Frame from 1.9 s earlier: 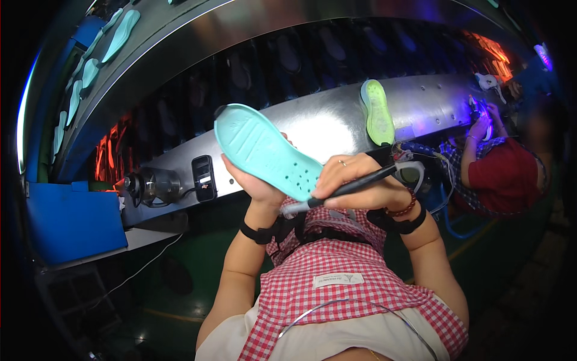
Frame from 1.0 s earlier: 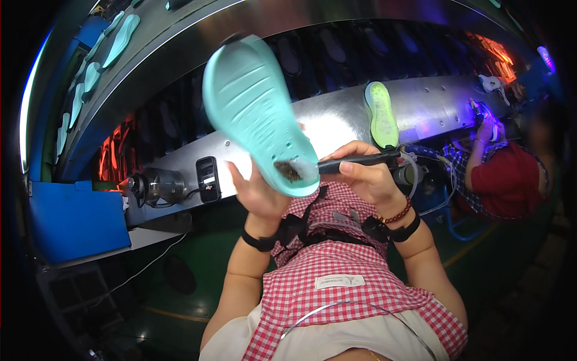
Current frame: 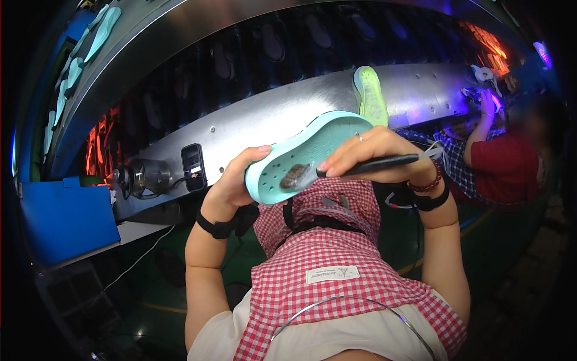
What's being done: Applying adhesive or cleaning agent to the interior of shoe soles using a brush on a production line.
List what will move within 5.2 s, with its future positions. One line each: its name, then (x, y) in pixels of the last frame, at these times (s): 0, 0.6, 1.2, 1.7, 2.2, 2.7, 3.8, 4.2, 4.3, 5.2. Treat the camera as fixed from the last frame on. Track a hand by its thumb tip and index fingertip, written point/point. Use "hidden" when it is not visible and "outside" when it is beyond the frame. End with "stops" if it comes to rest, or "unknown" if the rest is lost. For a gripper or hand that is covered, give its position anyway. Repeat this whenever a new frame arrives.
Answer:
turquoise shoe sole: (307, 153) (265, 154) (251, 151) (240, 146) (234, 120) (252, 103) (302, 160) (293, 158) (289, 156) (287, 129)
black-handled brush with feed tube: (350, 168) (357, 200) (335, 209) (331, 166) (322, 158) (320, 184) (349, 192) (355, 169) (353, 162) (321, 149)
left hand: (265, 146)/(294, 150) (204, 138)/(246, 126) (205, 145)/(252, 120) (182, 152)/(223, 111) (195, 143)/(236, 106) (213, 138)/(252, 103) (274, 148)/(292, 146) (265, 148)/(283, 145) (263, 149)/(282, 144) (257, 136)/(282, 125)
right hand: (350, 187)/(336, 179) (353, 207)/(346, 194) (321, 209)/(313, 200) (316, 188)/(308, 174) (326, 162)/(317, 153) (312, 188)/(304, 179) (346, 199)/(330, 196) (352, 176)/(338, 171) (352, 170)/(340, 165) (314, 151)/(306, 143)

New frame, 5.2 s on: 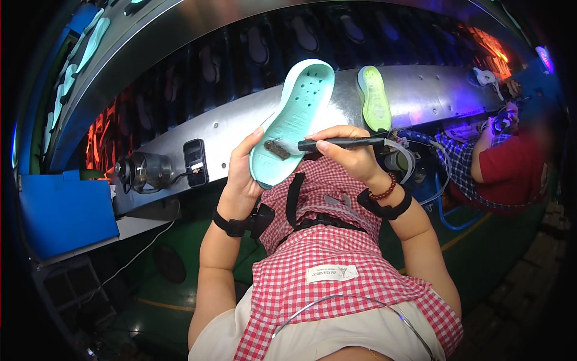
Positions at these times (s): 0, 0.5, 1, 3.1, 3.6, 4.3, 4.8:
turquoise shoe sole: (292, 124) (296, 129) (263, 107) outside stops
black-handled brush with feed tube: (326, 144) (349, 104) (352, 129) (377, 137) (375, 136) (379, 134) (400, 123)
left hand: (262, 129)/(286, 120) (267, 132)/(291, 126) (239, 117)/(260, 108) outside outside outside (289, 20)/(294, 10)
right hand: (319, 146)/(311, 138) (333, 105)/(333, 95) (338, 129)/(328, 114) (378, 125)/(375, 99) (375, 127)/(372, 101) (379, 125)/(380, 96) (394, 121)/(398, 90)

